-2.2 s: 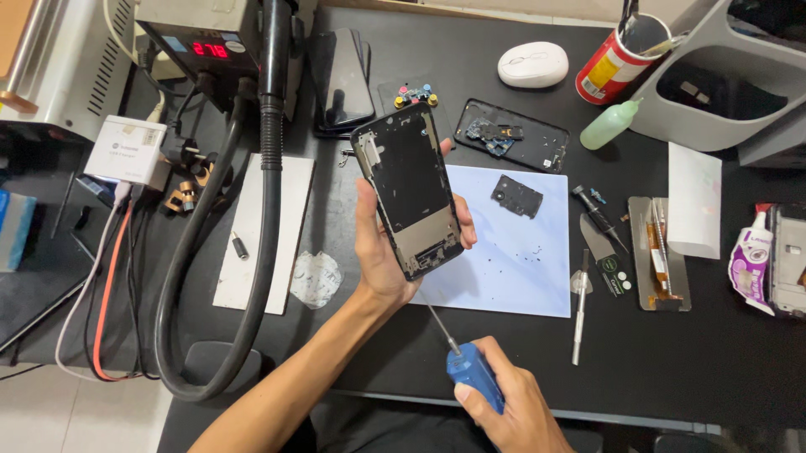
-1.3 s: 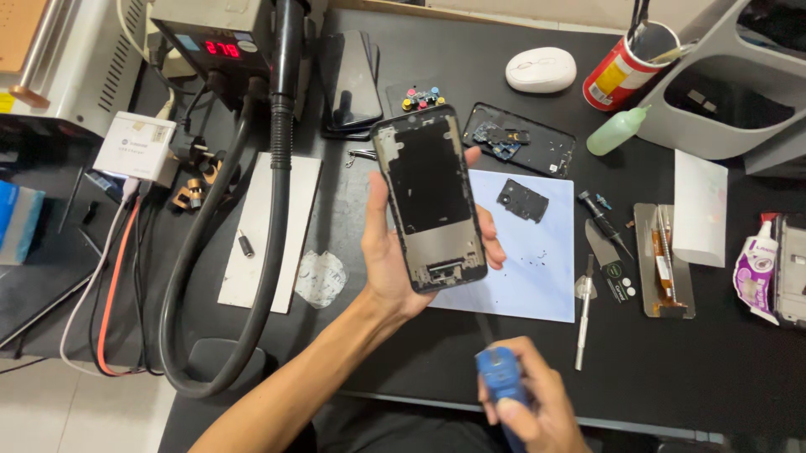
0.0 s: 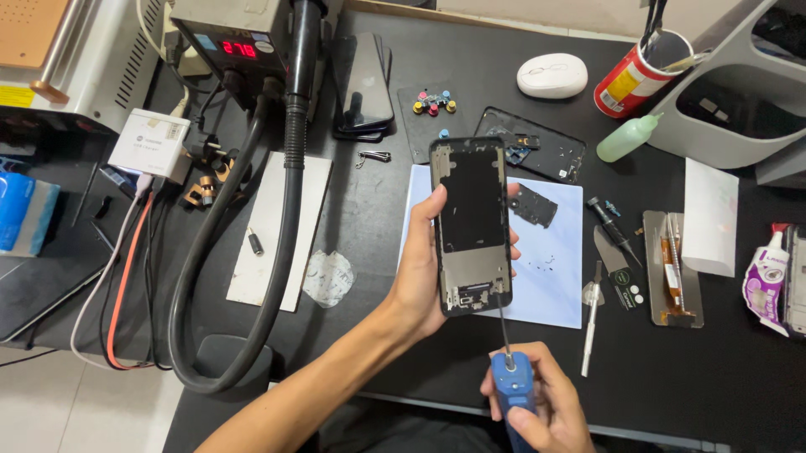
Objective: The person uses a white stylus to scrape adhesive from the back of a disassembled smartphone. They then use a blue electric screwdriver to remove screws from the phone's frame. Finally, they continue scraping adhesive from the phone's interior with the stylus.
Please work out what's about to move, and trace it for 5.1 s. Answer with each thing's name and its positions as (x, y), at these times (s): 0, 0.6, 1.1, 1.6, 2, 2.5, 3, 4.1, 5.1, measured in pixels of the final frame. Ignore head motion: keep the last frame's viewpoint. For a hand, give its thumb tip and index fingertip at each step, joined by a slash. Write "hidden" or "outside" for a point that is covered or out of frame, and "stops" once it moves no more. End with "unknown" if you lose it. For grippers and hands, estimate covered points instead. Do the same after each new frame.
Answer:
disassembled smartphone frame: (471, 225) (508, 230) (532, 253) (449, 274) (428, 278) (430, 275) (430, 271) (426, 260) (426, 248)
blue electric screwdriver: (515, 398) (558, 365) (619, 338) (590, 353) (566, 365) (554, 366) (548, 368) (517, 377) (492, 391)
left hand: (437, 187)/(512, 189) (471, 230)/(540, 217) (461, 223)/(528, 237) (426, 292)/(443, 278) (405, 291)/(422, 284) (410, 289)/(424, 277) (408, 283)/(424, 283) (393, 266)/(411, 259) (396, 264)/(417, 250)
right hand: (511, 411)/(498, 357) (578, 344)/(530, 305) (635, 324)/(603, 283) (563, 355)/(580, 320) (537, 365)/(567, 326) (527, 370)/(556, 327) (523, 374)/(551, 329) (496, 391)/(517, 339) (468, 407)/(487, 350)

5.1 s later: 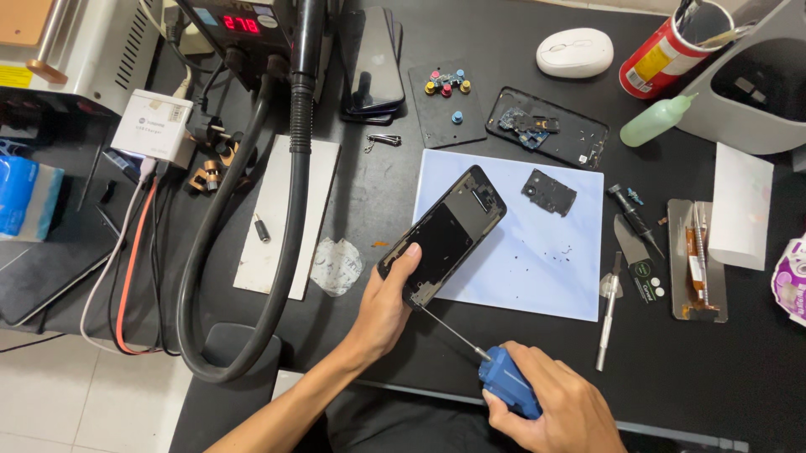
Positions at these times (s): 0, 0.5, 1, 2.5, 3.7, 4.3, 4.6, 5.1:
disassembled smartphone frame: (443, 235) (439, 231) (432, 231) (491, 332) (478, 301) (467, 304) (467, 308) (462, 311)
blue electric screwdriver: (510, 383) (505, 386) (483, 403) (752, 339) (756, 356) stops
white stylus-like scraper: (608, 315) (608, 315) (608, 315) (608, 315) (610, 334) (632, 352) (592, 349) (540, 356)
left hand: (413, 251)/(434, 237) (408, 248)/(431, 235) (398, 246)/(422, 231) (440, 305)/(466, 311) (466, 309)/(429, 215) (454, 298)/(465, 270) (455, 305)/(464, 275) (449, 304)/(457, 284)
right hand: (485, 398)/(505, 340) (485, 400)/(501, 345) (465, 412)/(468, 379) (714, 313)/(776, 314) (603, 343)/(612, 321) (601, 351)/(608, 345) (570, 328)/(568, 294) (520, 326)/(532, 316)

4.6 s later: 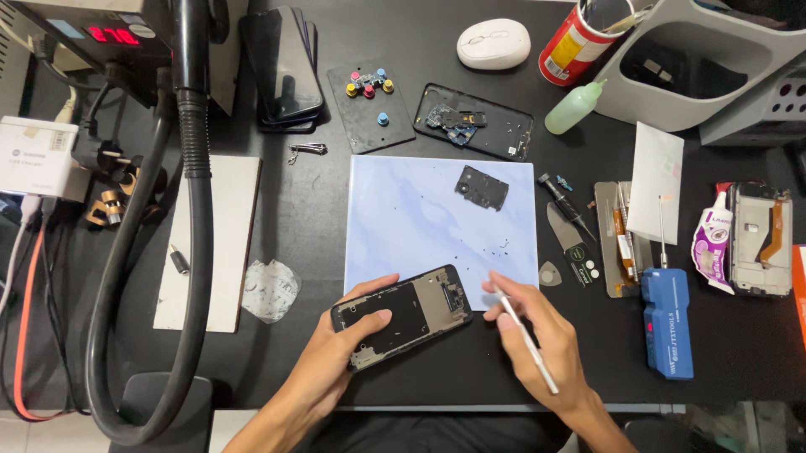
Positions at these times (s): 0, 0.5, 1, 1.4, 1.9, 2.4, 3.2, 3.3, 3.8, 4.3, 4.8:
white stylus-like scraper: (525, 337) (479, 352) (482, 354) (486, 351) (488, 355) (491, 354) (490, 339) (493, 337) (494, 341) (495, 340) (500, 334)
left hand: (389, 315)/(398, 281) (383, 315)/(392, 292) (381, 321)/(378, 309) (390, 315)/(392, 269) (408, 362)/(418, 270) (408, 365)/(419, 271) stops
right hand: (504, 320)/(499, 287) (458, 324)/(467, 314) (457, 321)/(468, 316) (460, 318)/(470, 311) (463, 320)/(473, 313) (465, 320)/(474, 313) (462, 311)/(470, 303) stops

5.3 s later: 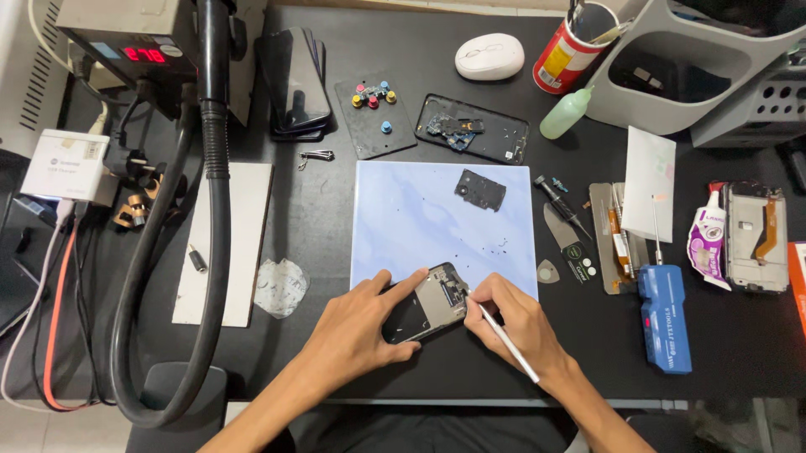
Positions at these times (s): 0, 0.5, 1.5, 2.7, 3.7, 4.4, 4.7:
white stylus-like scraper: (501, 333) (498, 331) (511, 307) (500, 317) (496, 329) (495, 322) (506, 307)
left hand: (410, 353)/(422, 265) (411, 351)/(423, 266) (409, 357)/(423, 267) (401, 349)/(420, 260) (412, 357)/(420, 265) (397, 352)/(417, 261) (393, 351)/(416, 261)
right hand: (469, 306)/(479, 302) (467, 304)/(476, 298) (477, 286)/(485, 281) (469, 302)/(469, 285) (464, 297)/(472, 293) (460, 296)/(468, 290) (464, 289)/(468, 285)

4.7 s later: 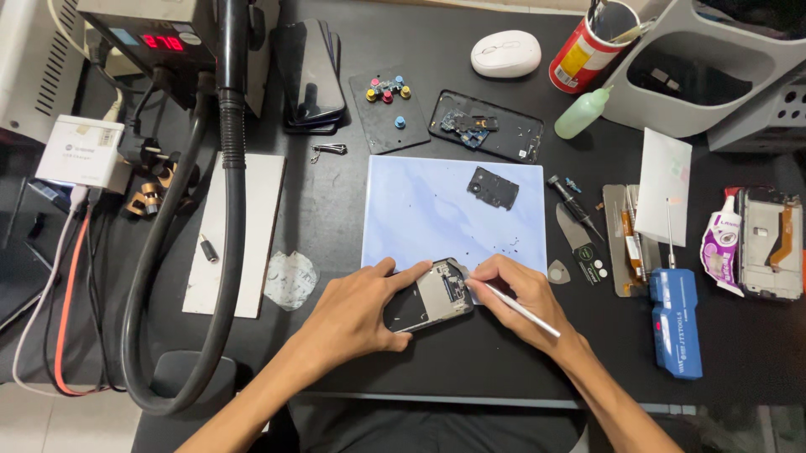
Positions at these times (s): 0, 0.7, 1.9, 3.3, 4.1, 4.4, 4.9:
disassembled smartphone frame: (413, 301) (415, 306) (411, 298) (422, 252) (420, 256) stops
white stylus-like scraper: (516, 306) (514, 324) (518, 281) (544, 299) (503, 295) (501, 295) (530, 294)
left hand: (402, 348)/(427, 258) (413, 353)/(429, 260) (399, 342)/(426, 255) (442, 284)/(442, 267) (438, 285)/(438, 283) (432, 283)/(435, 272) (428, 281)/(434, 271)
right hand: (474, 287)/(479, 283) (473, 295)/(481, 292) (477, 274)/(479, 273) (491, 271)/(483, 265) (483, 273)/(491, 270) (484, 273)/(489, 272) (510, 261)/(511, 276)

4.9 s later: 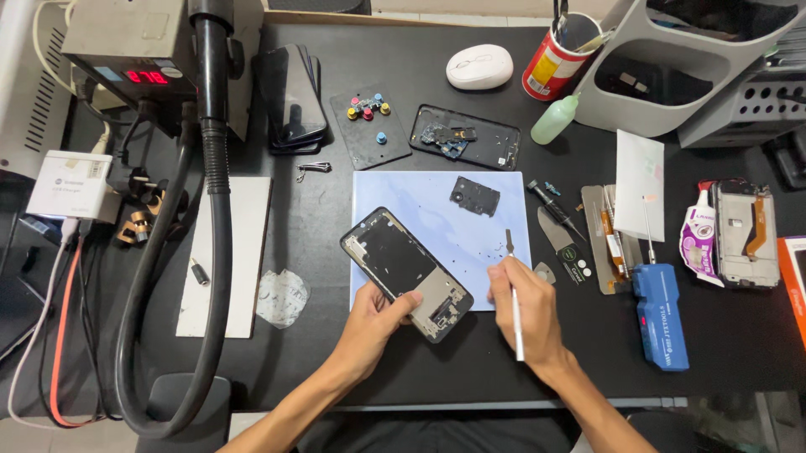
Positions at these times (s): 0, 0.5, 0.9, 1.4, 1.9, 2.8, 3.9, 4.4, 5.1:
disassembled smartphone frame: (407, 274) (384, 273) (386, 273) stops
white stylus-like scraper: (515, 301) (496, 350) (485, 360) (483, 357) stops
left hand: (416, 294)/(422, 284) (399, 278)/(401, 281) (399, 281)/(401, 270) (400, 281)/(402, 273) (400, 280)/(404, 272) (398, 275)/(399, 263) stops
right hand: (494, 270)/(497, 285) (465, 326)/(469, 316) (457, 333)/(464, 321) stops

